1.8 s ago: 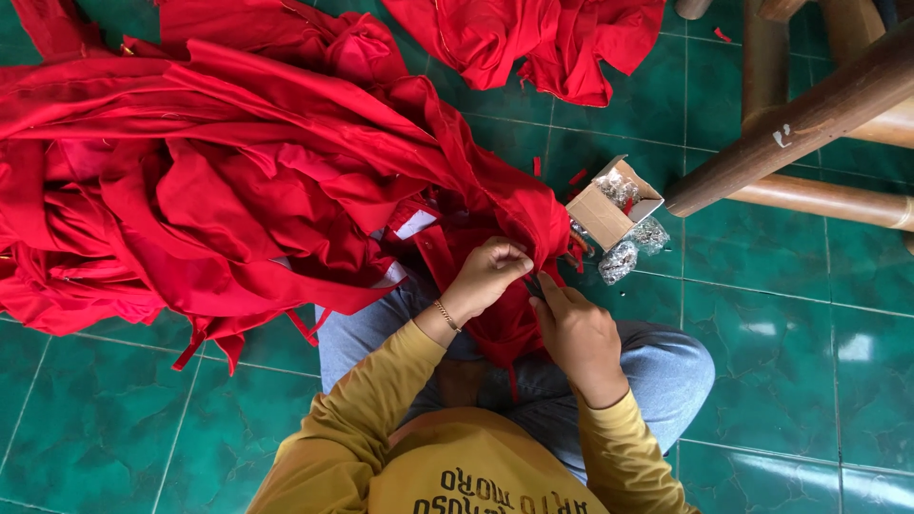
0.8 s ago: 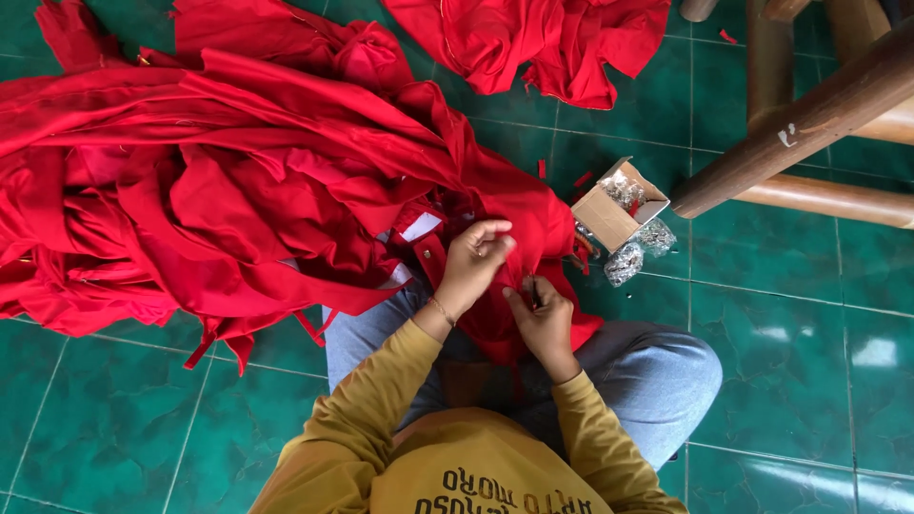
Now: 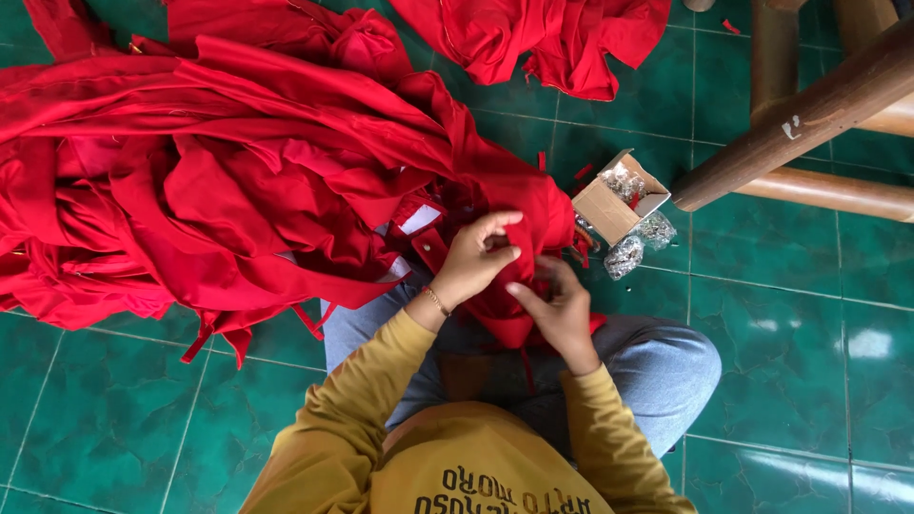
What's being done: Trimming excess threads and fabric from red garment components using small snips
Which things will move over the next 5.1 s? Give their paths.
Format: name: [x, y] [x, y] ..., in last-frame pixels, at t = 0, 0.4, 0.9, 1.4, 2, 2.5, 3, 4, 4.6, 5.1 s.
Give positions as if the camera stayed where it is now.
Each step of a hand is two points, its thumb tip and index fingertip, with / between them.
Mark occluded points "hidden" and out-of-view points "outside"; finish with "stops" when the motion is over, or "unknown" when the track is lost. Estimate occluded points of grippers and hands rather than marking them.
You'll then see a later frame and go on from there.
small black thread snips: [546, 286] [577, 216] [575, 238] [604, 280] [633, 271] [629, 253] [626, 237] [563, 292] [536, 270] [531, 292]
red trousers with white waistband lining: [517, 257] [524, 258] [510, 254] [515, 247] [542, 254] [546, 235] [526, 249] [539, 255] [544, 257] [550, 261]
left hand: [520, 249]/[520, 211] [520, 311]/[517, 302] [451, 254]/[458, 270] [432, 228]/[444, 234] [504, 290]/[509, 276] [486, 259]/[488, 256] [469, 198]/[473, 195] [479, 234]/[492, 233] [513, 274]/[498, 246] [525, 275]/[506, 247]
right hand: [516, 278]/[533, 268] [547, 219]/[558, 224] [533, 236]/[531, 222] [591, 264]/[587, 266] [611, 255]/[621, 263] [628, 192]/[631, 168] [608, 238]/[617, 215] [538, 274]/[552, 277] [504, 268]/[506, 252] [519, 295]/[525, 263]

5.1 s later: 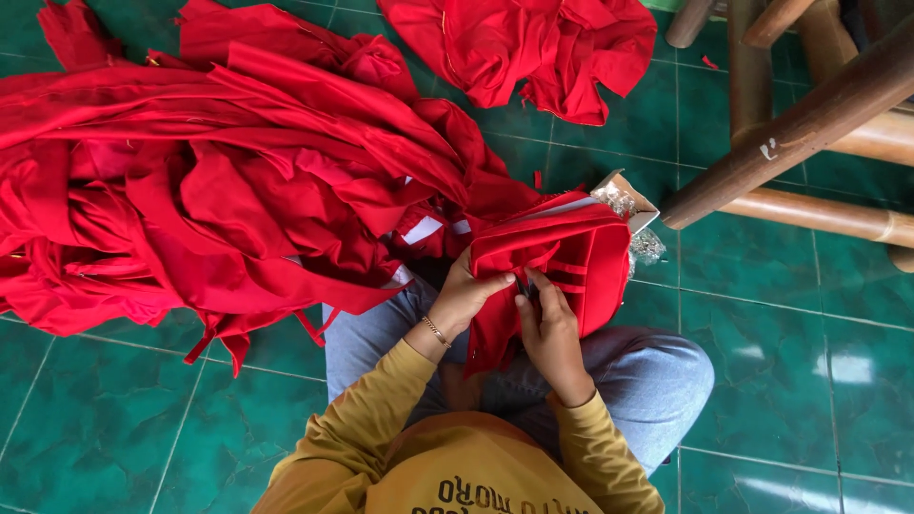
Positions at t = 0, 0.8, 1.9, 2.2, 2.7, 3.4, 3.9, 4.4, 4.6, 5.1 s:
small black thread snips: [531, 294] [531, 291] [549, 299] [569, 276] [566, 279] [562, 283] [498, 239] [474, 306] [464, 302] [494, 292]
red trousers with white waistband lining: [550, 264] [551, 261] [530, 251] [523, 247] [547, 237] [541, 230] [530, 236] [504, 243] [505, 244] [498, 253]
left hand: [526, 277]/[508, 251] [526, 271]/[505, 250] [488, 225]/[471, 210] [471, 212]/[461, 201] [487, 176]/[496, 188] [527, 259]/[533, 257] [473, 277]/[473, 274] [460, 299]/[461, 295] [451, 313]/[450, 314] [435, 286]/[404, 269]
right hand: [520, 297]/[526, 266] [520, 290]/[521, 265] [523, 294]/[536, 279] [541, 272]/[563, 255] [524, 277]/[533, 263] [548, 237]/[554, 240] [467, 249]/[476, 233] [482, 307]/[473, 299] [471, 305]/[463, 294] [564, 283]/[596, 268]

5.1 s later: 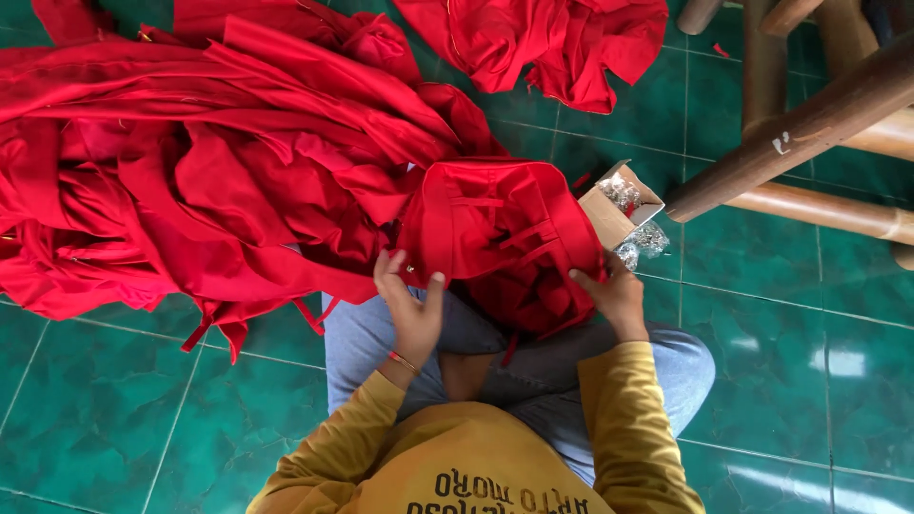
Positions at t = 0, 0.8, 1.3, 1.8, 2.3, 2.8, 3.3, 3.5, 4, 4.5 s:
small black thread snips: [498, 283] [555, 265] [532, 296] [535, 291] [538, 285] [541, 278] [572, 258] [560, 278] [543, 283] [543, 296]
red trousers with white waistband lining: [503, 243] [465, 239] [466, 228] [543, 212] [547, 246] [537, 230] stops
left hand: [438, 275]/[407, 258] [444, 239]/[455, 244] [406, 143]/[413, 167] [504, 297]/[490, 260] [510, 248]/[523, 260] [489, 224]/[507, 247] [506, 244]/[514, 249] [502, 241]/[509, 247] [503, 238]/[509, 245] [509, 244]/[517, 250]
right hand: [569, 274]/[601, 260] [525, 271]/[528, 268] [505, 309]/[515, 305] [571, 230]/[570, 237] [575, 227]/[575, 226] [511, 277]/[532, 248] [549, 256]/[544, 263] [539, 284]/[564, 243] [535, 295]/[545, 279] [537, 303]/[548, 286]

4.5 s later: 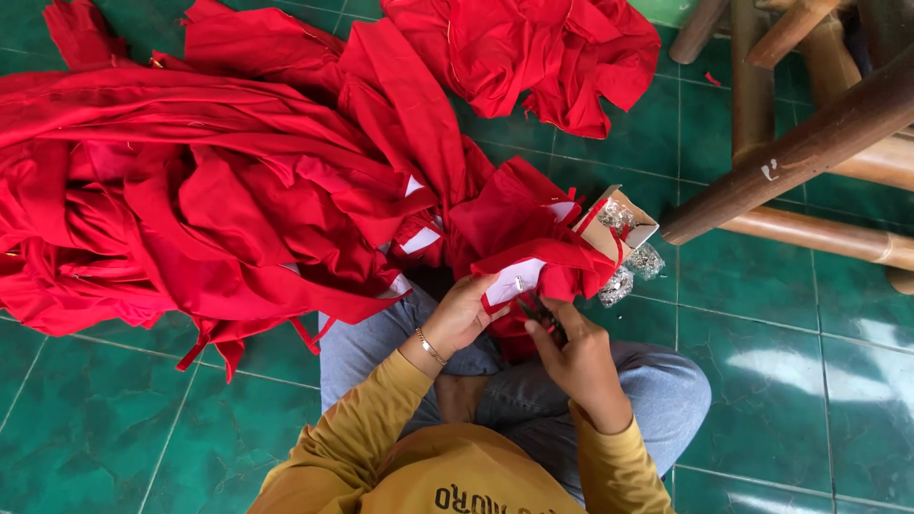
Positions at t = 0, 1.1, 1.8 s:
small black thread snips: [536, 316] hidden [579, 338]
red trousers with white waistband lining: [528, 246] [525, 297] [524, 303]
left hand: [503, 264]/[511, 270] [549, 262]/[512, 186] [538, 229]/[550, 225]
right hand: [530, 323]/[541, 306] [522, 332]/[546, 315] [557, 344]/[557, 321]

